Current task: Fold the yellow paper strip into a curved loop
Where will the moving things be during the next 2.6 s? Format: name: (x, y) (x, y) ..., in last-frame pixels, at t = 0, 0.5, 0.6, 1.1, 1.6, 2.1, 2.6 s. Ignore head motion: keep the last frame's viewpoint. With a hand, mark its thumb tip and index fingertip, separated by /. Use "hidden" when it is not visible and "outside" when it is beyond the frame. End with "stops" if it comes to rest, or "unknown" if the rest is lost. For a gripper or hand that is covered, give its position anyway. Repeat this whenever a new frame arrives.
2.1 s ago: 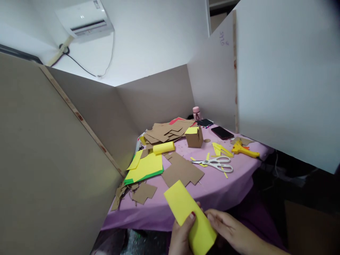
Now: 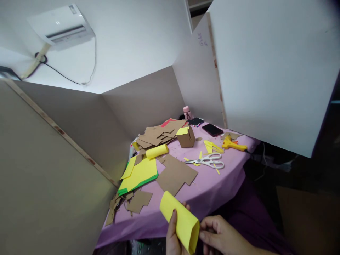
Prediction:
right hand: (194, 237)/(199, 242) (194, 244)/(201, 251) (194, 240)/(201, 247) (192, 242)/(202, 246) (199, 221)/(202, 232) (194, 223)/(204, 233) (196, 232)/(207, 234)

